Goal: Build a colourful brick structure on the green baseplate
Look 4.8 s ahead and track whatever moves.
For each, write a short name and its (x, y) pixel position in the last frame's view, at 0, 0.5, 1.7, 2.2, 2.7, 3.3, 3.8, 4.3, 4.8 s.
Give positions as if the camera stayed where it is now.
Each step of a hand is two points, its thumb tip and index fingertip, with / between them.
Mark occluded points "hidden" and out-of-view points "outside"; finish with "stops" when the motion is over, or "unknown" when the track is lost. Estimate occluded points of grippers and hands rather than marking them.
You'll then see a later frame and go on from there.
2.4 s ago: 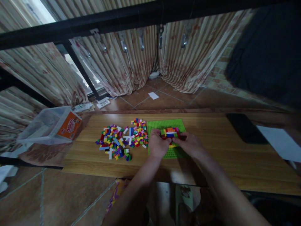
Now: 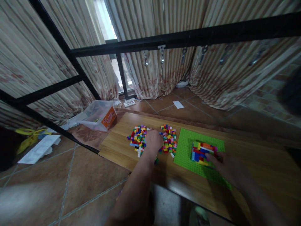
long pale blue brick: hidden hidden (194, 139) (172, 137) (158, 136) stops
left hand: (160, 135)/(158, 135) (157, 135)/(157, 135) (195, 144)/(191, 144) (155, 135)/(157, 134) (188, 147)/(192, 148) (197, 153)/(199, 157) stops
right hand: (206, 153)/(210, 160) (209, 152)/(212, 159) (211, 141)/(206, 141) (208, 158)/(204, 156) (204, 158)/(203, 157) (213, 154)/(213, 158) (209, 155)/(213, 160) (207, 155)/(212, 160) (205, 151)/(211, 161)

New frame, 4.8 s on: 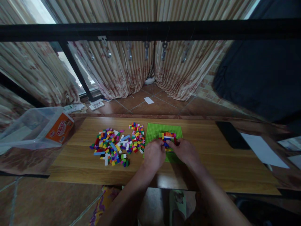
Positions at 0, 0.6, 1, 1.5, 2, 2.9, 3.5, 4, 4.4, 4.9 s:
long pale blue brick: (125, 138) (125, 138) (135, 140) (149, 143) (165, 147) (168, 146) (168, 147) (168, 147) (165, 148) (165, 148)
left hand: (162, 146)/(165, 147) (162, 149)/(164, 148) (126, 136)/(128, 136) (122, 137)/(125, 136) (161, 147)/(164, 150) (165, 146)/(165, 149) (166, 146)/(164, 148) (166, 146)/(165, 149) (148, 135)/(151, 137) (122, 133)/(126, 133)
right hand: (168, 140)/(174, 147) (168, 142)/(175, 148) (173, 138)/(178, 146) (177, 134)/(180, 141) (176, 136)/(174, 138) (174, 141)/(173, 142) (172, 145)/(176, 148) (172, 145)/(175, 148) (179, 139)/(180, 143) (172, 141)/(172, 143)

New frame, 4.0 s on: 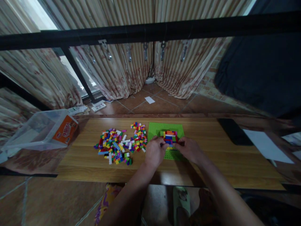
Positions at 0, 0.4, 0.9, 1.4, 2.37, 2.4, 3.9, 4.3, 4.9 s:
left hand: (168, 144)/(166, 147) (149, 134)/(152, 136) (125, 132)/(128, 132) (127, 142)/(132, 141) (125, 138)/(129, 136) (125, 138)/(130, 136) (126, 137)/(131, 134) (97, 132)/(98, 128) (107, 137)/(110, 130)
right hand: (174, 143)/(177, 146) (180, 137)/(181, 141) (173, 139)/(173, 141) (171, 140)/(171, 142) (170, 140)/(170, 142) (170, 140)/(170, 142) (170, 142)/(171, 143) stops

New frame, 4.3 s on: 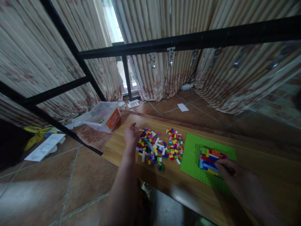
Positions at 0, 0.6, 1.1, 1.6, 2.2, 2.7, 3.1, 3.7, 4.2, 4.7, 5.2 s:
left hand: (136, 127)/(137, 123) (143, 133)/(145, 127) (147, 130)/(146, 125) (148, 128)/(148, 127) (198, 152)/(204, 152) (199, 151)/(203, 152) (201, 151)/(205, 154) (203, 151)/(202, 150) (204, 152)/(201, 151) (204, 152)/(202, 153) (165, 135)/(166, 138)
right hand: (216, 164)/(215, 165) (213, 164)/(214, 165) (213, 164)/(213, 165) (219, 161)/(217, 164) (236, 160)/(230, 164) (235, 162)/(229, 164) (232, 163)/(227, 165) (228, 164)/(225, 166) (227, 164)/(223, 168) (226, 165)/(224, 171) (225, 164)/(225, 168)

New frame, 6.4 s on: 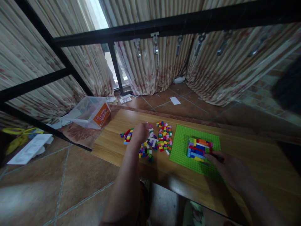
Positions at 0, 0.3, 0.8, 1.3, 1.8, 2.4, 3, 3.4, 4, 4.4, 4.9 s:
short white brick: hidden hidden hidden hidden (170, 130) (189, 142) (188, 146) (190, 149) (191, 152) stops
left hand: (146, 130)/(151, 129) (149, 131)/(154, 129) (145, 135)/(150, 133) (153, 136)/(154, 133) (168, 132)/(169, 135) (187, 140)/(183, 147) (186, 144)/(182, 151) (188, 146)/(185, 154) (192, 149)/(187, 159) (191, 149)/(189, 153) (191, 149)/(188, 152)

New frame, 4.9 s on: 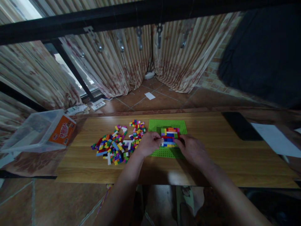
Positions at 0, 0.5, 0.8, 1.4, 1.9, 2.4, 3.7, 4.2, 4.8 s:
left hand: (163, 140)/(162, 144) (162, 141)/(162, 143) (162, 141)/(163, 145) (127, 121)/(129, 126) (113, 121)/(114, 125) (100, 123)/(102, 127) (77, 130)/(82, 132) stops
right hand: (176, 140)/(178, 140) (176, 140)/(178, 141) (176, 139)/(178, 141) (167, 140)/(166, 137) (143, 150)/(141, 150) (135, 147)/(133, 146) (127, 138)/(128, 139) (126, 130)/(125, 133) (126, 131)/(126, 131)

